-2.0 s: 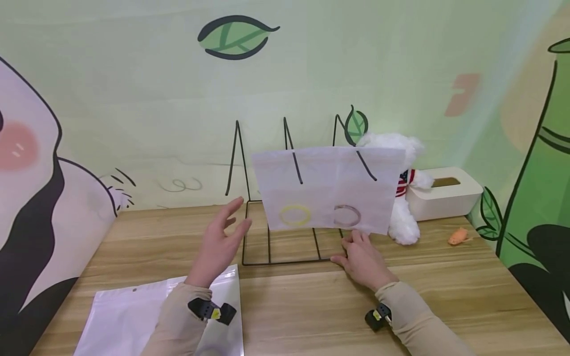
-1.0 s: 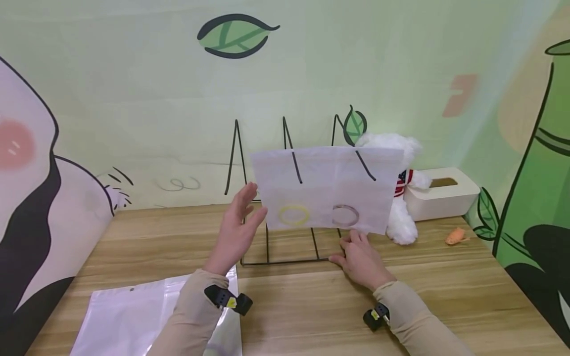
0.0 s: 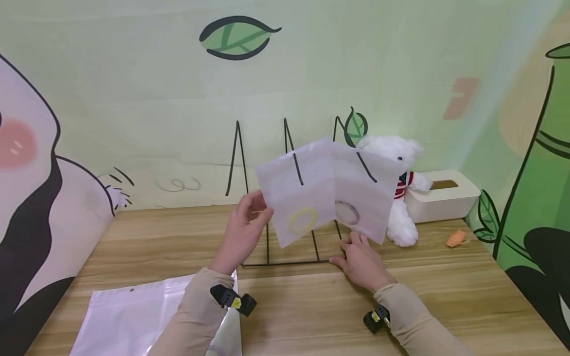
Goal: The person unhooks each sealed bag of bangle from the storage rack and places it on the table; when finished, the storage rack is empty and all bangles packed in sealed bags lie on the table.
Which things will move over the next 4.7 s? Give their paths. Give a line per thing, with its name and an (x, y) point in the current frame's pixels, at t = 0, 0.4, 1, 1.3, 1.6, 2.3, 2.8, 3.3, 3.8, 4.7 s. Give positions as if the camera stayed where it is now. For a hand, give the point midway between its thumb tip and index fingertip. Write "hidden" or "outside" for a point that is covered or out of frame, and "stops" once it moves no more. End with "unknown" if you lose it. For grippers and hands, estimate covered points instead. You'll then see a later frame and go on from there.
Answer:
sealed bag with pale yellow bangle: (298, 192) (293, 190) (292, 195) (292, 196) (291, 198) (290, 203) (290, 206) (290, 208) (290, 213) (290, 221)
left hand: (269, 199) (276, 201) (272, 202) (272, 203) (271, 205) (270, 208) (270, 209) (271, 211) (272, 213) (273, 219)

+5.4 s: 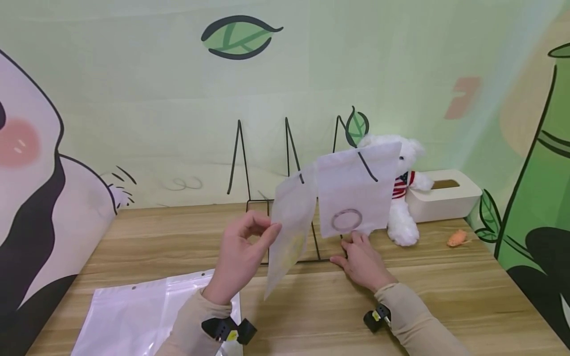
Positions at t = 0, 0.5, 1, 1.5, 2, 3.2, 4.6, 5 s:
sealed bag with pale yellow bangle: (291, 226) (291, 231) (290, 234) (293, 237) (294, 258) (277, 287) (274, 313) (276, 313)
left hand: (276, 225) (276, 229) (277, 232) (277, 234) (274, 243) (250, 257) (240, 293) (241, 294)

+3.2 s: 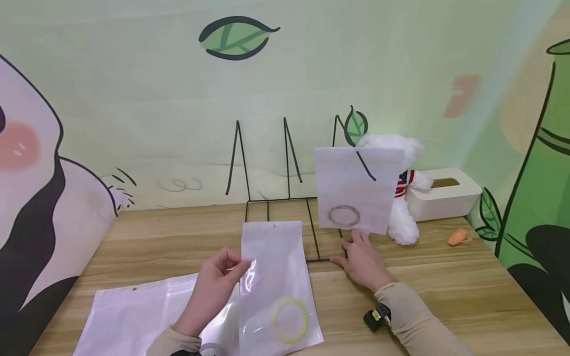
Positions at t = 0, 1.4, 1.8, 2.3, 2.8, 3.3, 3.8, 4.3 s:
sealed bag with pale yellow bangle: (277, 287) (274, 313) stops
left hand: (249, 257) (240, 293) (241, 294) (241, 292) (239, 276) (243, 238) (250, 242) (252, 244)

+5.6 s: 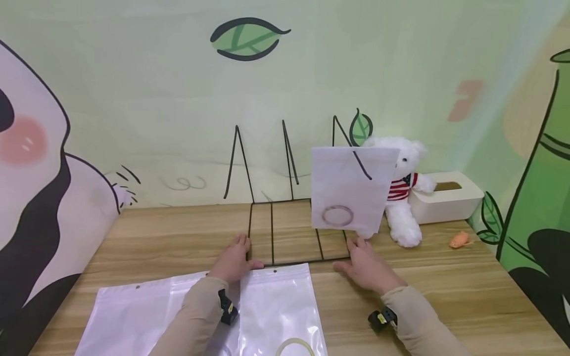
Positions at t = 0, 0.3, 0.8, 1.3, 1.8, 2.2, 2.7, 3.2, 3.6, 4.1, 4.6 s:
sealed bag with brown bangle: (351, 189) (351, 189) (351, 189) (351, 189) (351, 189) (353, 189) (351, 191) (353, 191) (354, 192) (356, 193) (362, 201)
right hand: (334, 244) (340, 244) (382, 187) (378, 184) (376, 183) (380, 183) (377, 186) (378, 185) (376, 183) (378, 180) (382, 181)

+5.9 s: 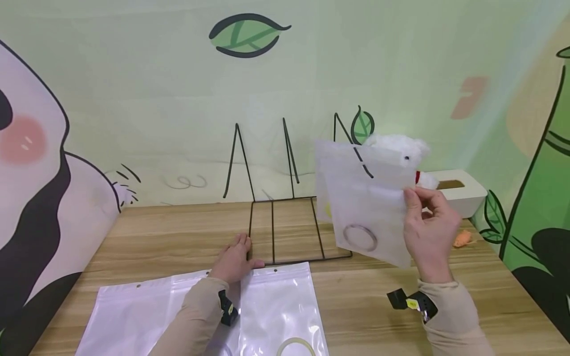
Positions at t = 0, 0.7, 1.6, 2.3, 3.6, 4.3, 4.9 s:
sealed bag with brown bangle: (372, 213) (377, 218) (381, 223) (387, 232) (372, 269) (371, 291) (367, 302)
right hand: (395, 188) (400, 193) (406, 197) (411, 202) (392, 232) (383, 241) (375, 256)

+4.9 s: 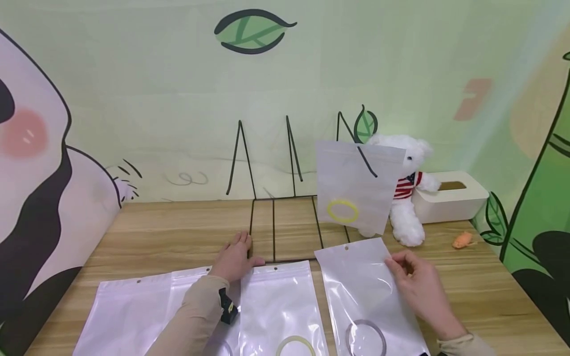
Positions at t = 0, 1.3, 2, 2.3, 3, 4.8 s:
right hand: (376, 256) (369, 267) (378, 248) (385, 223) (394, 182) (380, 183)

